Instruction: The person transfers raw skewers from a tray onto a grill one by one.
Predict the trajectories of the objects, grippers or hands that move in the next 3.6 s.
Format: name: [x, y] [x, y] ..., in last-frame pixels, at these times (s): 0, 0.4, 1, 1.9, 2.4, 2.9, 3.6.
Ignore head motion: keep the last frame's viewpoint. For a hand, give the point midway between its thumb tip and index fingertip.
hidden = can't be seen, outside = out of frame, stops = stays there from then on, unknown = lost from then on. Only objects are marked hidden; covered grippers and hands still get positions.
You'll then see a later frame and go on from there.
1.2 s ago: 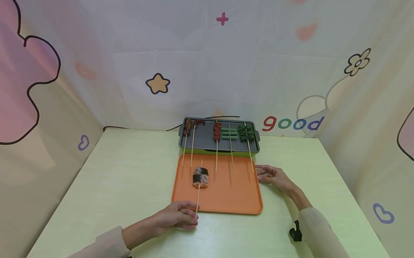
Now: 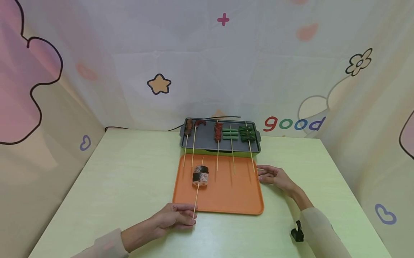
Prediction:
seaweed-wrapped rice ball skewer: [201, 176] [203, 173] [203, 164] [204, 133] stops
left hand: [199, 208] [200, 207] [201, 199] [205, 159] [207, 155] [206, 155] [203, 160]

